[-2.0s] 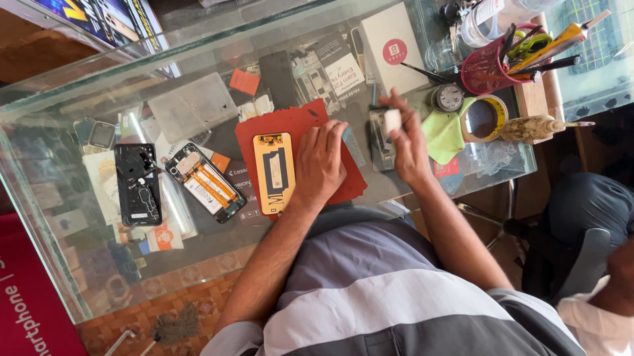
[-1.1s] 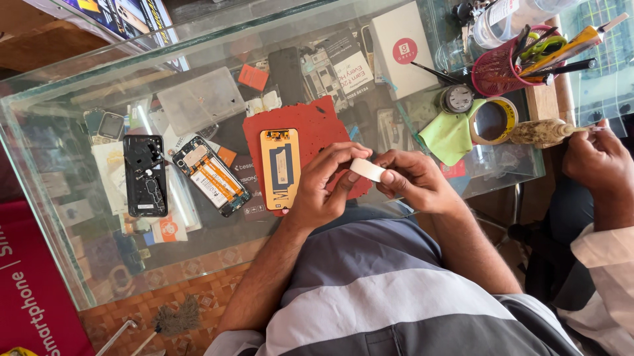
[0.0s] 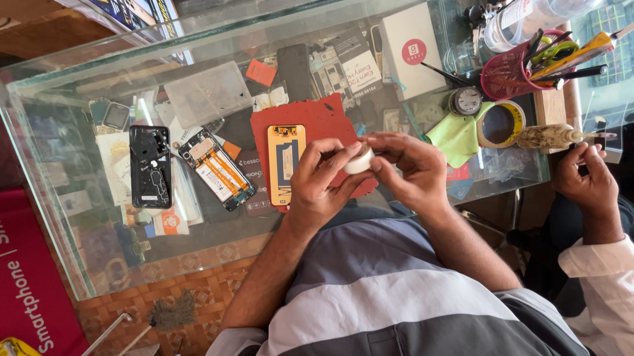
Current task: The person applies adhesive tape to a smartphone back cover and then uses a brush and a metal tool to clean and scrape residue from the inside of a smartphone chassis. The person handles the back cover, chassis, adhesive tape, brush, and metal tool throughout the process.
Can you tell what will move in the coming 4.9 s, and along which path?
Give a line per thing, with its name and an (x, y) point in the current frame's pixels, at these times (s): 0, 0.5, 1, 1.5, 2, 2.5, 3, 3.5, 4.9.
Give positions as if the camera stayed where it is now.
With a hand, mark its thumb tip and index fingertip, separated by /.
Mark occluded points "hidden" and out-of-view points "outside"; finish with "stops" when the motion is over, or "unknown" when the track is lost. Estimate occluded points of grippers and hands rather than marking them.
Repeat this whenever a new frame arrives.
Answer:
white adhesive tape roll: (359, 160) (358, 158) (364, 161) (367, 161) (372, 169) (369, 165) (373, 167) (378, 158) (383, 157)
left hand: (370, 173)/(358, 143) (365, 165)/(363, 143) (373, 171)/(367, 147) (377, 183)/(371, 143) (382, 189)/(377, 154) (376, 183)/(374, 148) (383, 187)/(382, 155) (383, 180)/(374, 165) (378, 167)/(390, 148)
right hand: (373, 161)/(371, 140) (373, 161)/(371, 147) (382, 158)/(375, 146) (383, 164)/(386, 151) (388, 165)/(392, 156) (379, 168)/(390, 160) (388, 174)/(392, 163) (396, 162)/(397, 155) (410, 138)/(417, 138)

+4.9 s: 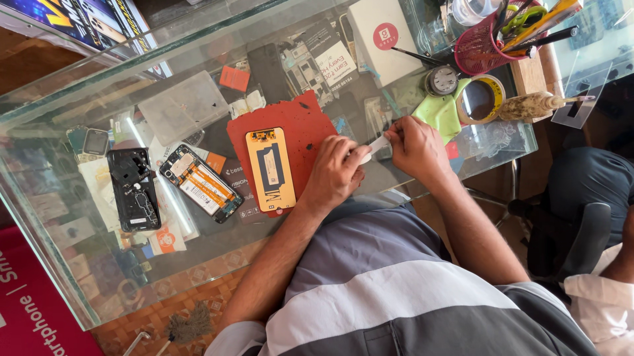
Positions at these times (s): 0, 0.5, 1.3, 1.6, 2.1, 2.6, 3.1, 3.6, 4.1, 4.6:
white adhesive tape roll: (363, 157) (358, 133) (358, 132) (358, 131) (356, 130) stops
strip of white tape: (378, 144) (384, 117) (382, 119) (382, 119) (386, 115) (386, 117) (385, 117) (380, 119) stops
left hand: (360, 167)/(367, 148) (356, 139)/(381, 115) (355, 140)/(378, 112) (354, 142)/(379, 112) (360, 138)/(374, 112) (356, 140)/(367, 115) (358, 140)/(367, 115) (353, 140)/(365, 116) (353, 139)/(363, 120) (351, 138)/(360, 117)
right hand: (390, 134)/(396, 132) (396, 110)/(404, 109) (399, 134)/(390, 107) (397, 135)/(390, 109) (376, 148)/(370, 128) (386, 147)/(375, 124) (379, 150)/(376, 118) (396, 123)/(393, 119) (492, 82)/(496, 79) outside

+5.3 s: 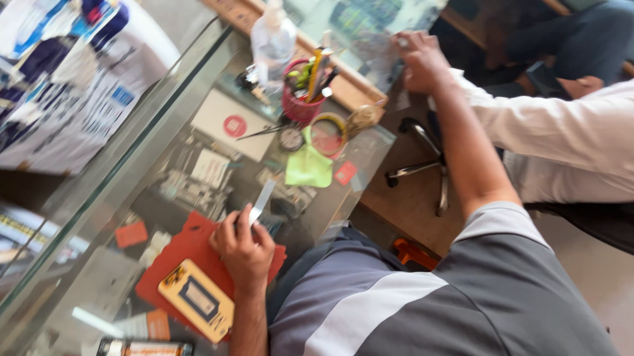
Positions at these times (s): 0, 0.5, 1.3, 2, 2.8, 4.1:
white adhesive tape roll: (251, 217) (249, 216) (261, 203) stops
strip of white tape: (263, 197) (260, 193) (272, 183) (265, 182) stops
small metal blade: hidden (390, 50) (399, 94) (280, 179) (281, 180) hidden
left hand: (254, 222)/(248, 206) (252, 222)/(246, 204) (264, 209)/(257, 193) (259, 209)/(248, 194) stops
right hand: (411, 72)/(395, 39) (397, 68)/(394, 62) (403, 101)/(412, 96) (287, 174)/(284, 171) (288, 182)/(291, 181) (286, 208)/(286, 203)

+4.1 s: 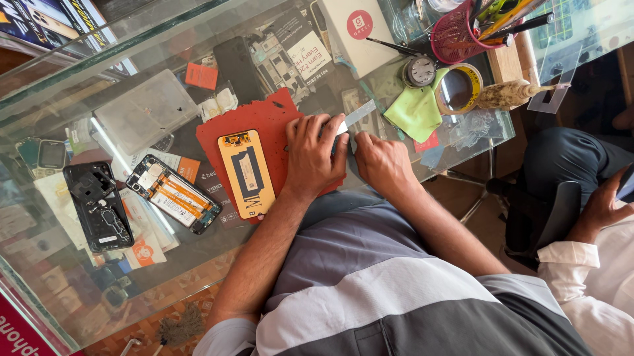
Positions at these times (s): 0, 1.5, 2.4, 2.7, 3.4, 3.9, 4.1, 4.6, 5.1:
white adhesive tape roll: (340, 129) (296, 148) (291, 144) (295, 149) (369, 143) stops
left hand: (346, 134)/(341, 116) (317, 141)/(301, 150) (307, 135)/(305, 129) (318, 138)/(313, 138) (297, 149)/(277, 137) (276, 157)/(222, 147) (276, 157)/(222, 147) (276, 158)/(223, 140) (274, 153)/(229, 136)
right hand: (358, 149)/(362, 144) (393, 108)/(377, 95) (397, 121)/(388, 117) (407, 92)/(404, 80) (374, 157)/(374, 146) (376, 111)/(375, 100) (376, 110)/(373, 101) (378, 112)/(373, 99) (374, 104)/(376, 101)

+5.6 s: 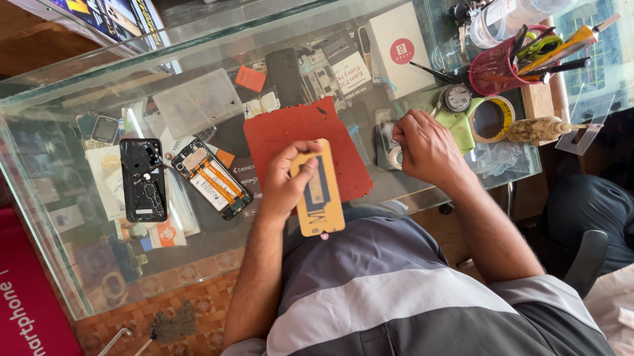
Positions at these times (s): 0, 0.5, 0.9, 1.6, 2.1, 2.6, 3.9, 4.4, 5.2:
gold-backed phone panel: (316, 188) (349, 204) (354, 216) (347, 200) (357, 215) (366, 216) stops
strip of white tape: (375, 146) (353, 168) (368, 175) (365, 168) (366, 171) (367, 164) stops
left hand: (316, 161)/(319, 151) (339, 149)/(363, 164) (350, 150)/(365, 177) (356, 170)/(356, 169) (371, 207)/(365, 174) (350, 174)/(356, 156) (353, 164)/(354, 162) stops
right hand: (403, 138)/(404, 132) (376, 170)/(368, 159) (381, 161)/(381, 158) (393, 185)/(396, 153) (382, 167)/(384, 164) (384, 163)/(386, 161) (387, 167)/(387, 164) stops

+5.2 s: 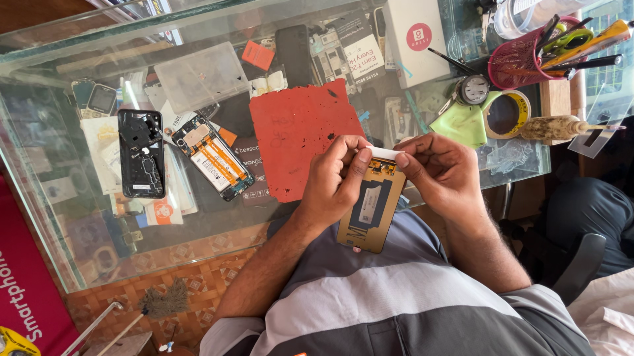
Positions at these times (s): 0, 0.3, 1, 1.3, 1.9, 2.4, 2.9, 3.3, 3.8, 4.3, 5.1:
strip of white tape: (384, 153) (384, 154) (381, 152) (381, 152) (381, 155) (379, 153) (383, 158) (383, 157) (383, 159) (373, 165) (376, 172)
left hand: (366, 152)/(368, 154) (366, 151)/(367, 153) (365, 149)/(366, 149) (364, 150)/(365, 150) (364, 150)/(364, 151) (355, 149)/(363, 151) (369, 158)/(368, 159) (368, 158)/(368, 159) (368, 160)/(367, 161) (360, 169)/(366, 157) (362, 176)/(365, 164)
right hand: (402, 159)/(399, 156) (400, 160)/(399, 156) (398, 160)/(398, 156) (397, 160)/(397, 157) (396, 163)/(398, 159) (399, 163)/(399, 158) (402, 169)/(391, 155) (403, 163)/(396, 154) (395, 175)/(391, 150) (391, 174)/(385, 168) (393, 178)/(388, 174)

